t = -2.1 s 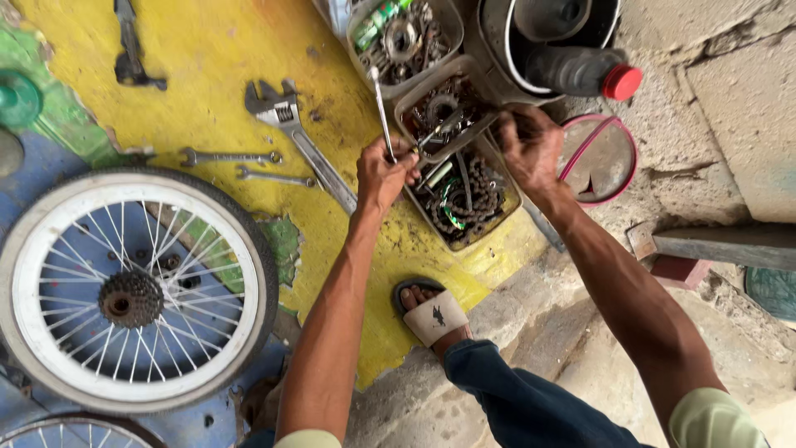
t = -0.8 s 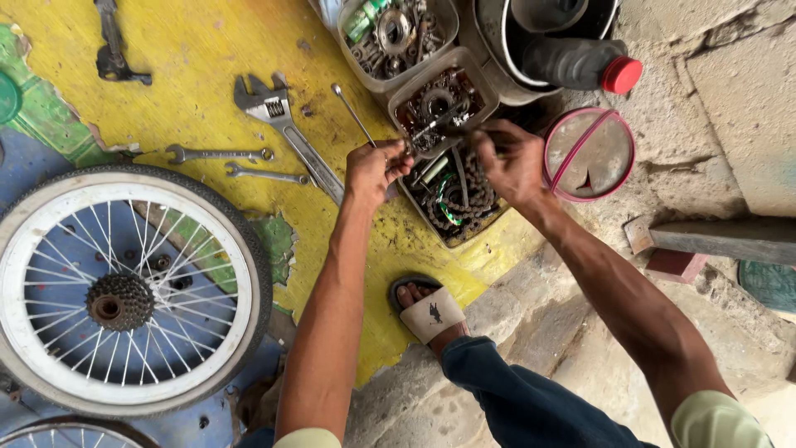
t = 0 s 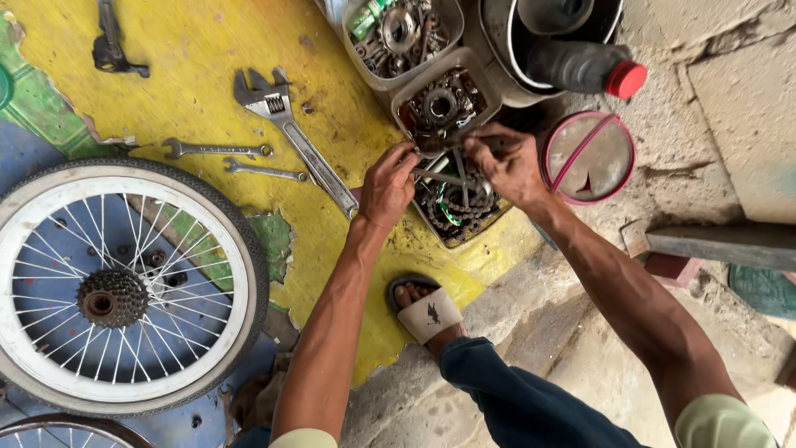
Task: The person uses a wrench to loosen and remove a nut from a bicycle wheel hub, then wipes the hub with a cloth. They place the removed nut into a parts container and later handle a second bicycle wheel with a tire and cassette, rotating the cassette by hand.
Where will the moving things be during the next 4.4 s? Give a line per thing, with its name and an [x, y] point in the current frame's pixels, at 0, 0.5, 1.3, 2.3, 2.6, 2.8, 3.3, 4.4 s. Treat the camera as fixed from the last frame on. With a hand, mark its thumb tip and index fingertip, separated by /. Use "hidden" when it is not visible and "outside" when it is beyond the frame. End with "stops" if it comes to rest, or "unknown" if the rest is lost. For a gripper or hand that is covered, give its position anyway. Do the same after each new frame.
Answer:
small silver combination wrench: [430, 175] [436, 194] [373, 158] [295, 249] [271, 313] [232, 366] outside outside
dark threaded wheel axle: [435, 147] [432, 145] [418, 139] [347, 257] [323, 320] [289, 360] [222, 392] [206, 403]
thin cleaning toothbrush: [473, 142] [484, 129] [492, 113] [490, 104] [490, 104] hidden hidden hidden
dirty grey-brown cloth: [259, 398] [259, 398] [259, 398] [259, 398] [259, 398] [259, 398] [259, 398] outside
left hand: [406, 166]/[418, 152] [412, 170]/[418, 156] [389, 164]/[388, 160] [325, 269]/[328, 268] [302, 333]/[302, 329] [270, 383]/[272, 377] [217, 429]/[219, 421] [233, 422]/[231, 417]
right hand: [485, 132]/[476, 134] [478, 129]/[470, 132] [495, 102]/[493, 108] [388, 160]/[397, 162] [387, 196]/[393, 184] [406, 191]/[406, 175] [299, 338]/[272, 327] [208, 446]/[212, 439]

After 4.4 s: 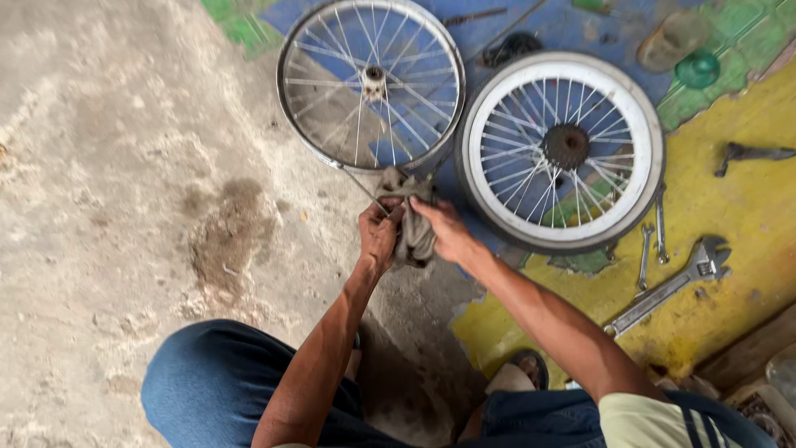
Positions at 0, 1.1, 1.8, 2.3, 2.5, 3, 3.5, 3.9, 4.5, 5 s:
small silver combination wrench: [367, 193] [384, 191] [391, 190] [397, 189] [394, 184] [380, 177] [375, 178] [383, 181] [377, 173] [379, 175]
dark threaded wheel axle: [423, 187] [434, 189] [413, 222] [420, 213] [419, 206] [412, 179] [407, 171] [418, 181] [414, 175] [410, 175]
dirty grey-brown cloth: [412, 219] [423, 220] [430, 214] [440, 198] [439, 193] [413, 201] [408, 207] [413, 220] [422, 218] [419, 222]
left hand: [401, 207]/[404, 205] [413, 215]/[411, 213] [409, 208]/[417, 204] [411, 210]/[419, 209] [410, 205]/[418, 207] [390, 194]/[399, 192] [387, 199]/[394, 199] [393, 202]/[401, 204] [388, 193]/[401, 197] [386, 195]/[404, 198]
right hand: [413, 195]/[406, 195] [422, 202]/[420, 201] [429, 183]/[429, 177] [451, 158]/[446, 154] [456, 164]/[446, 160] [405, 210]/[404, 180] [390, 212]/[401, 197] [402, 204]/[402, 199] [423, 193]/[418, 190] [398, 206]/[402, 198]

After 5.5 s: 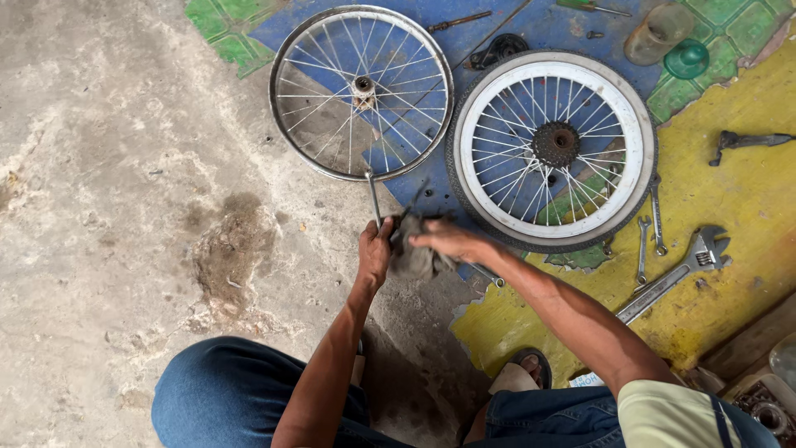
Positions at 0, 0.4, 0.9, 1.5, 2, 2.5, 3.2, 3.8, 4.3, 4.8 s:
small silver combination wrench: [376, 205] [372, 220] [384, 225] [382, 225] [382, 222] [380, 218] [378, 217] [384, 209] [392, 211] [390, 214]
dark threaded wheel axle: [410, 207] [416, 225] [424, 222] [420, 231] [418, 234] [419, 230] [430, 228] [415, 227] stops
dirty grey-brown cloth: [417, 249] [421, 249] [428, 240] [440, 277] stops
left hand: [388, 214]/[396, 224] [389, 225]/[384, 233] [407, 236]/[401, 230] [402, 255]/[388, 250] [386, 270]/[388, 243] [406, 250]/[392, 231] [406, 247]/[394, 226] [383, 233]/[377, 218] [389, 215]/[387, 206] [398, 218]/[401, 219]
right hand: [408, 234]/[416, 220] [400, 257]/[416, 236] [411, 247]/[402, 227] [430, 241]/[433, 247] [459, 219]/[442, 207] [393, 186]/[390, 186] [347, 130]/[337, 117] [555, 164]/[580, 140] [519, 176]/[563, 145] [512, 172]/[557, 154]

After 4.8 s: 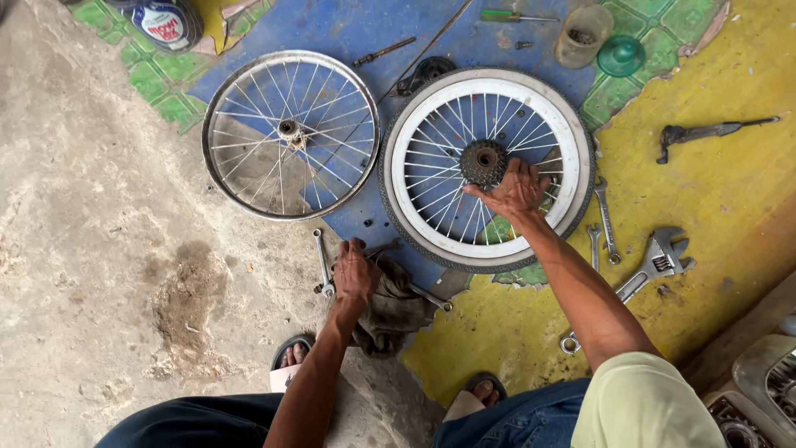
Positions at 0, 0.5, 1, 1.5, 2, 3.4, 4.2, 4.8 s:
dark threaded wheel axle: [377, 250] [361, 238] [341, 242] [330, 246] [335, 245] [297, 298] [222, 328] [222, 328]
white-rimmed bicycle wheel with tire and cassette: [486, 168] [485, 167] [487, 167] [485, 169] [499, 165] [511, 150] [516, 153] [515, 159]
left hand: [356, 247]/[361, 246] [353, 259]/[351, 240] [339, 280]/[332, 264] [332, 286]/[327, 272] [340, 274]/[333, 259] [354, 255]/[348, 238] [324, 269]/[327, 263] [342, 258]/[335, 265]
right hand: [461, 190]/[508, 166] [463, 195]/[511, 148] [475, 191]/[510, 139] [476, 189]/[509, 141] [490, 190]/[526, 141] [516, 174]/[559, 109] [513, 170]/[557, 112] [517, 180]/[560, 119]

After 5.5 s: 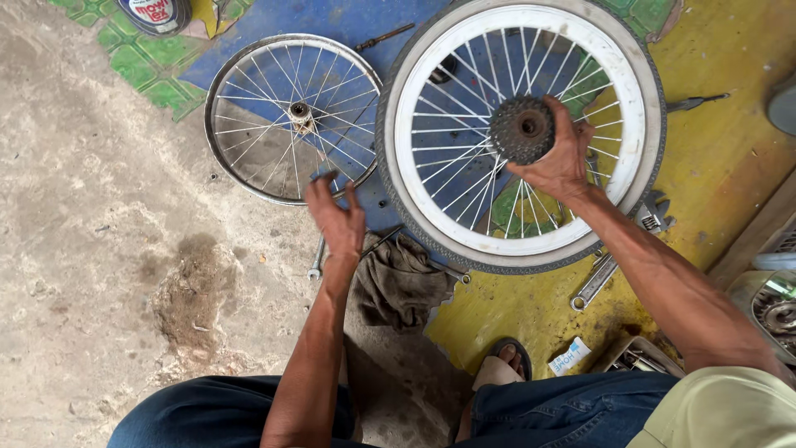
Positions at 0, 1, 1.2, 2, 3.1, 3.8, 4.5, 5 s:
white-rimmed bicycle wheel with tire and cassette: [521, 132] [485, 189] [487, 195] [490, 199] [491, 200] [482, 226] [484, 203] [496, 199]
left hand: [350, 185]/[338, 175] [476, 229]/[461, 154] [477, 225]/[472, 153] [471, 232]/[468, 179] [472, 230]/[462, 169] [471, 241]/[457, 174] [463, 202]/[434, 148] [478, 195]/[436, 158]
right hand: [507, 162]/[544, 98] [484, 216]/[482, 135] [483, 221]/[478, 134] [480, 232]/[470, 139] [482, 232]/[470, 140] [487, 242]/[461, 151] [571, 120]/[553, 116] [542, 116]/[493, 121]

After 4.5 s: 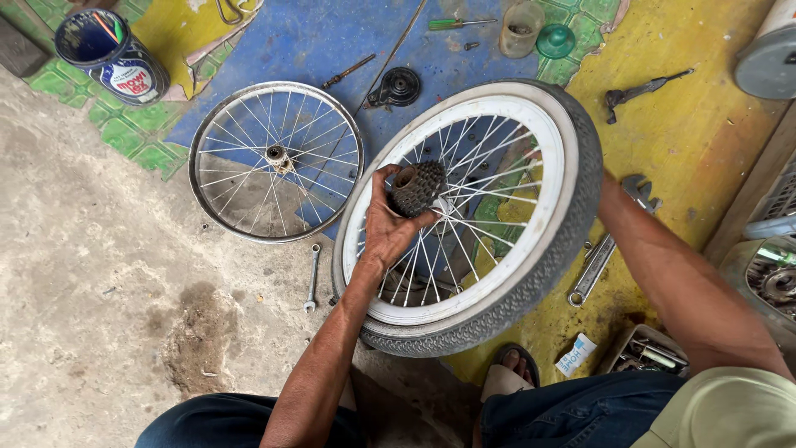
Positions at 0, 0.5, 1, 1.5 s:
white-rimmed bicycle wheel with tire and cassette: [463, 214] [473, 208] [473, 196] [466, 197]
left hand: [439, 217]/[404, 169] [452, 208]/[408, 178] [448, 205]/[402, 185] [445, 210]/[392, 192]
right hand: [533, 122]/[520, 119] [505, 122]/[463, 133] [479, 111]/[468, 113] [455, 120]/[448, 122]

